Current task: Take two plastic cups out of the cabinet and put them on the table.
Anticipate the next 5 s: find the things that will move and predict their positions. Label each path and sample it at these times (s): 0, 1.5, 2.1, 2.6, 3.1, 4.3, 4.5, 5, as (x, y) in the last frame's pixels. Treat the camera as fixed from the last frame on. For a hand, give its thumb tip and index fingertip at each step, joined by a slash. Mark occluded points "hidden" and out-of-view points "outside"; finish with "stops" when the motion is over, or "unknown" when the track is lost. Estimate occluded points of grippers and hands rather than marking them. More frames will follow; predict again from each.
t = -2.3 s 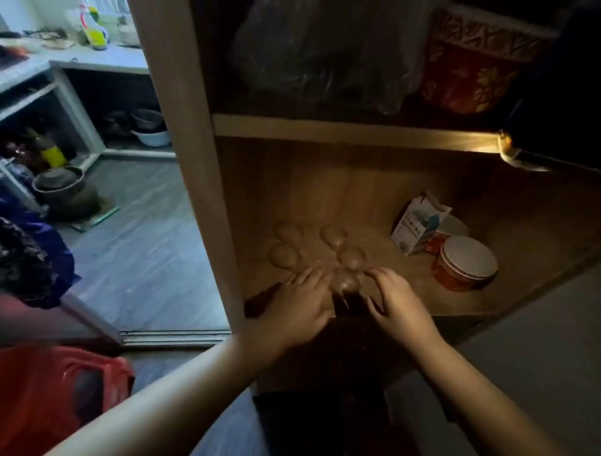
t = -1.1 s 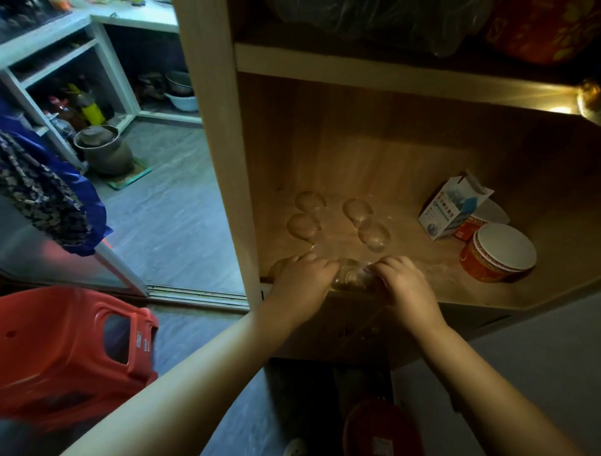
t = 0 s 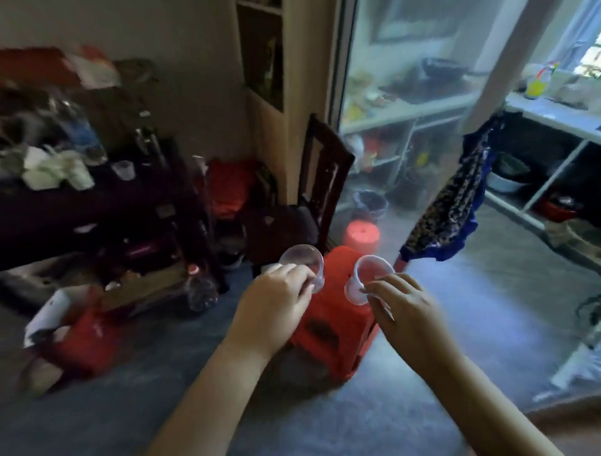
clear plastic cup: (302, 266) (133, 152) (135, 147) (140, 160) (138, 151) (78, 95) hidden hidden
clear plastic cup: (369, 278) (165, 145) (149, 133) (152, 145) (147, 136) (85, 82) hidden hidden
left hand: (310, 286)/(310, 286) (140, 165)/(143, 159) (141, 159)/(145, 156) (143, 167)/(148, 165) (141, 158)/(140, 155) (158, 92)/(190, 83) (197, 122)/(244, 108) outside
right hand: (372, 299)/(363, 291) (176, 158)/(170, 158) (158, 144)/(153, 144) (162, 156)/(155, 154) (158, 146)/(151, 141) (176, 98)/(210, 93) (211, 132)/(257, 130) outside

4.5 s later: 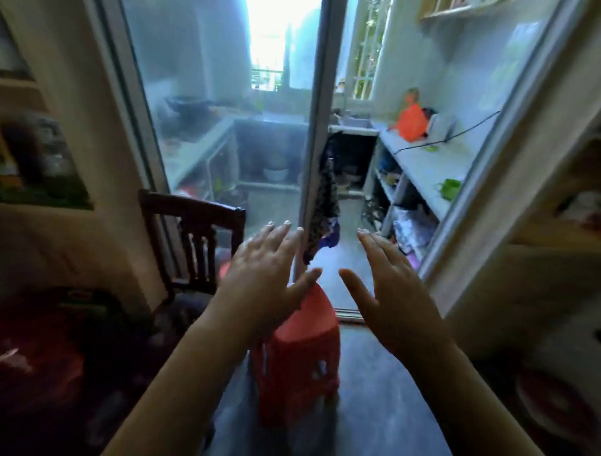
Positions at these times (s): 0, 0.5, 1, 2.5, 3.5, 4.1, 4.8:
clear plastic cup: hidden hidden (506, 221) (506, 221) (506, 222) (538, 216) (546, 212)
clear plastic cup: hidden (544, 226) (544, 226) (544, 226) (542, 226) (562, 218) (566, 214)
left hand: (322, 269)/(301, 223) outside outside (545, 226)/(539, 208) (532, 222)/(532, 220) (567, 214)/(561, 214) (578, 208)/(573, 208)
right hand: (339, 268)/(356, 234) outside outside (569, 220)/(565, 210) (567, 227)/(557, 222) (587, 222)/(582, 215) (596, 206)/(590, 207)

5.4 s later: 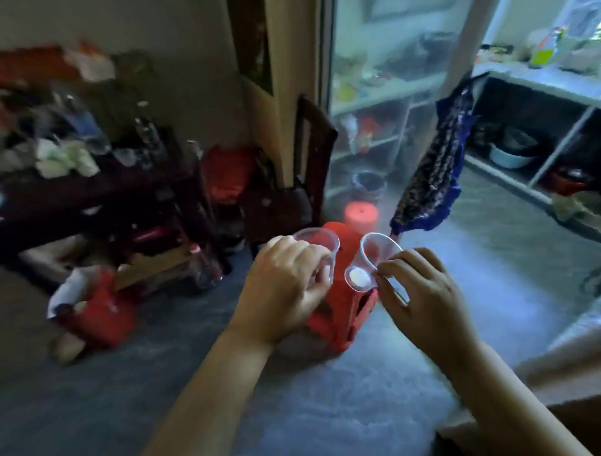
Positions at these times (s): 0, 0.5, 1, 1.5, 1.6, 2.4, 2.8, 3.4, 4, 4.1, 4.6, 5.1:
clear plastic cup: (316, 251) (128, 238) (125, 150) (122, 147) (126, 146) (121, 123) (130, 133) (139, 144) stops
clear plastic cup: (373, 260) (176, 231) (162, 161) (162, 146) (163, 143) (141, 124) (154, 139) (162, 153) (159, 148) (156, 144) (127, 106) hidden
left hand: (321, 264)/(321, 266) (130, 242)/(134, 245) (126, 151)/(129, 150) (127, 148)/(128, 146) (131, 149)/(130, 145) (119, 123)/(122, 121) (129, 134)/(132, 133) (137, 146)/(141, 143) (136, 146)/(138, 141) (134, 141)/(137, 137) (108, 99)/(111, 97) (105, 97)/(117, 96)
right hand: (379, 271)/(381, 275) (184, 235)/(191, 237) (168, 163)/(171, 164) (164, 148)/(169, 151) (165, 145)/(169, 148) (143, 124)/(145, 130) (162, 145)/(153, 140) (169, 156)/(159, 153) (163, 150)/(155, 147) (160, 146)/(153, 143) (135, 98)/(136, 96) (126, 102)/(143, 98)

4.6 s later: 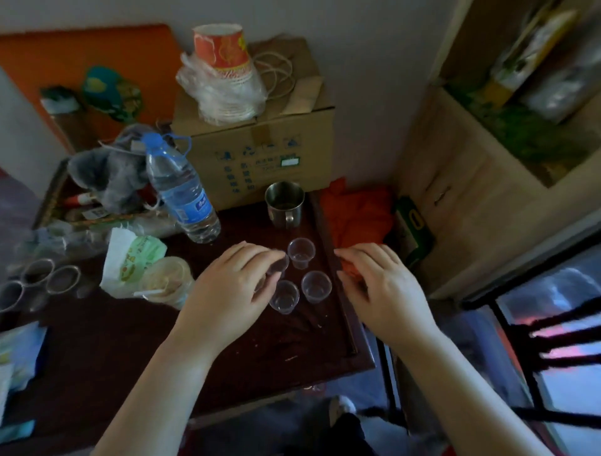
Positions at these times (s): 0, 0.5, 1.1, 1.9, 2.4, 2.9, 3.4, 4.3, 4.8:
left hand: (276, 272)/(280, 254) outside unknown
right hand: (341, 270)/(339, 251) outside unknown

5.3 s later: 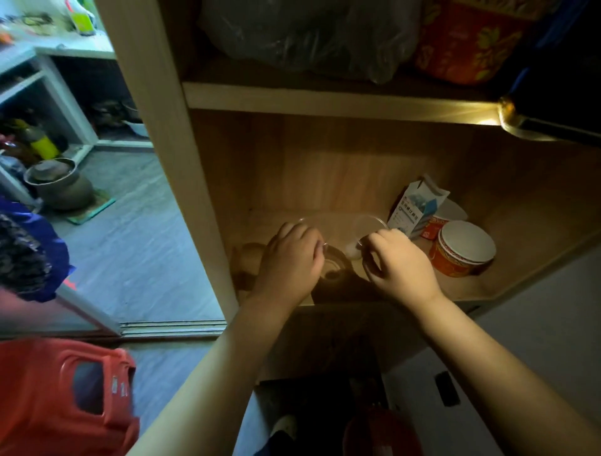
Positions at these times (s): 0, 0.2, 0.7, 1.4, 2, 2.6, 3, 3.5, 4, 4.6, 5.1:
clear plastic cup: (308, 234) (300, 258) outside hidden hidden hidden hidden hidden hidden hidden hidden
clear plastic cup: (365, 236) (362, 254) (133, 371) hidden hidden hidden hidden hidden hidden outside hidden
left hand: (319, 240)/(322, 242) (313, 278)/(313, 282) outside unknown
right hand: (362, 263)/(363, 248) (367, 285)/(366, 278) outside unknown

